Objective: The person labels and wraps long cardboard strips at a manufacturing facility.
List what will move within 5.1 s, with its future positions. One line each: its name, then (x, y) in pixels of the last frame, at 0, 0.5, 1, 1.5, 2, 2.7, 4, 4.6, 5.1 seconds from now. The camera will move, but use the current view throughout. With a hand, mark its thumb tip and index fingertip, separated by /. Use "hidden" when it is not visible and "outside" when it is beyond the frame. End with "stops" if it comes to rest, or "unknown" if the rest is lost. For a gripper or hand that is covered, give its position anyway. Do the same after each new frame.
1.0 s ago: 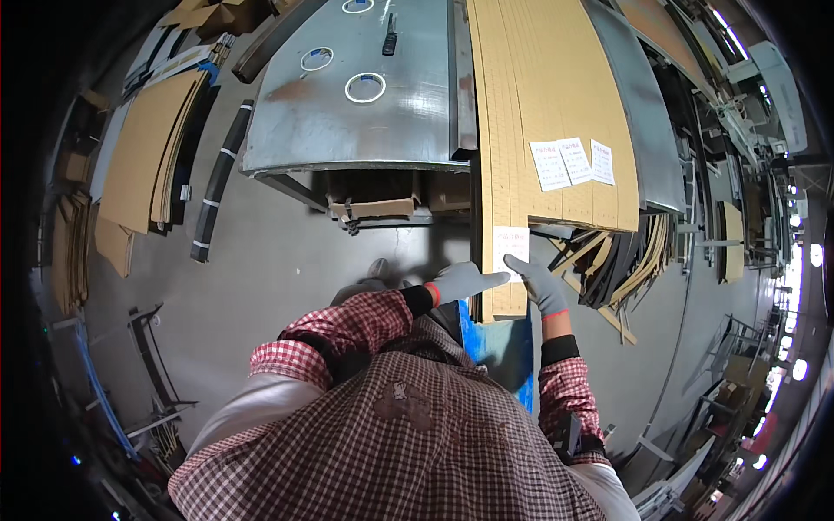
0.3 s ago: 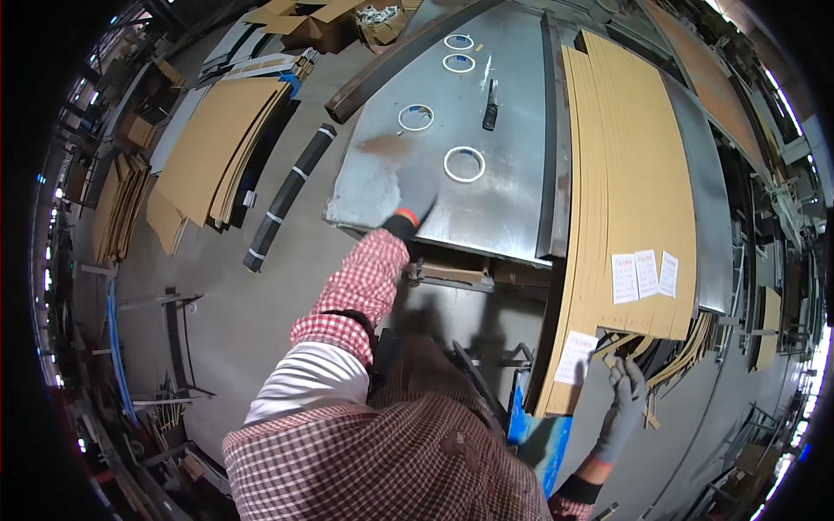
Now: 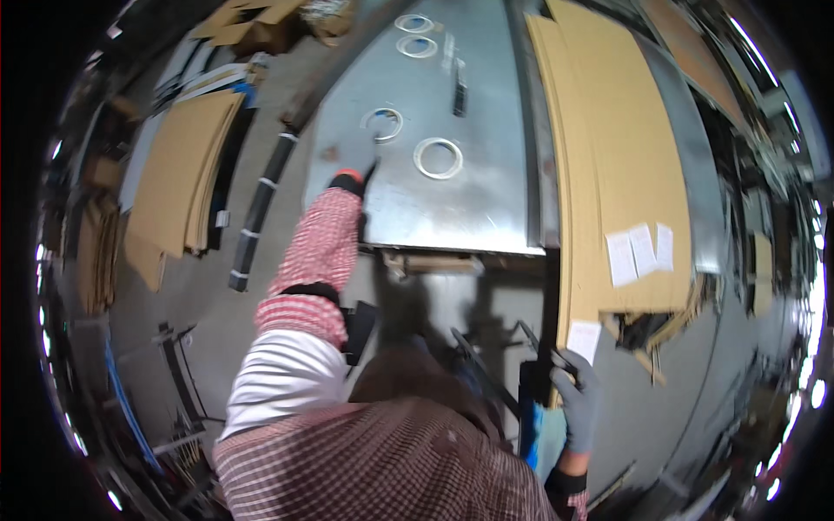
white tape roll: (383, 125) (615, 374) (609, 369) (604, 365) (590, 344) (575, 398) (606, 358) (593, 337) (609, 377)
left hand: (369, 140)/(368, 137) (513, 377)/(540, 356) (525, 350)/(527, 350) (564, 376)/(572, 369) (573, 361)/(580, 331) (562, 396)/(564, 346) (584, 362)/(591, 351) (576, 363)/(575, 350) (550, 391)/(544, 341)
right hand: (554, 374)/(563, 353) (605, 386)/(600, 366) (573, 331)/(574, 322) (555, 366)/(581, 343) (590, 341)/(590, 338) (571, 403)/(557, 388) (569, 375)/(586, 353) (595, 342)/(595, 340) (598, 390)/(587, 379)

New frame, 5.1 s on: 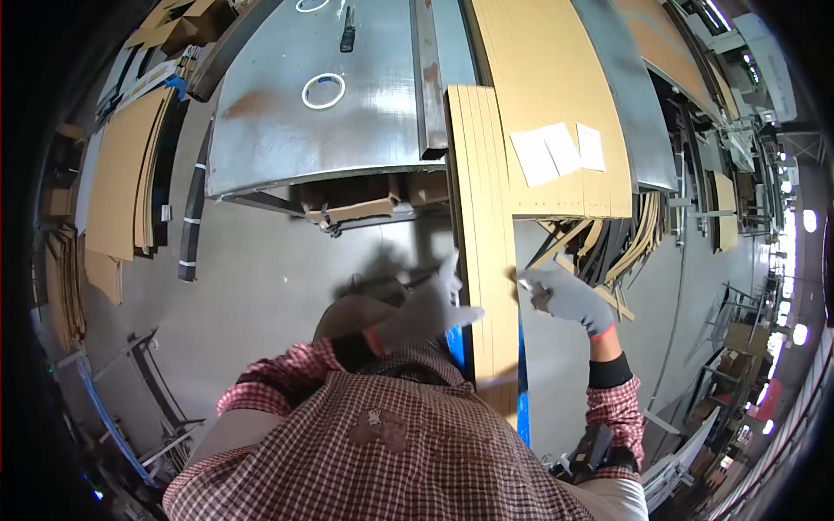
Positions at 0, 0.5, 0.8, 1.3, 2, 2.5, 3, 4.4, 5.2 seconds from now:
white tape roll: (532, 289) (528, 287) (526, 285) (524, 284) (523, 283) (461, 322) hidden (546, 360) hidden
bundle of long cardboard strips: (489, 289) (489, 289) (489, 289) (489, 289) (497, 334) (505, 381) (505, 381) (500, 366) (451, 495)
left hand: (472, 318)/(455, 261) (445, 277)/(443, 270) (446, 279)/(452, 277) (502, 284)/(504, 273) (491, 325)/(466, 277) (461, 328)/(451, 266) (456, 291)/(457, 291) (478, 338)/(513, 337) (383, 416)/(409, 404)
right hand: (527, 310)/(512, 299) (510, 258)/(508, 252) (488, 260)/(517, 236) (513, 290)/(530, 261) (516, 286)/(510, 282) (481, 325)/(452, 315) (510, 247)/(516, 234) (536, 346)/(526, 348) (412, 472)/(417, 459)

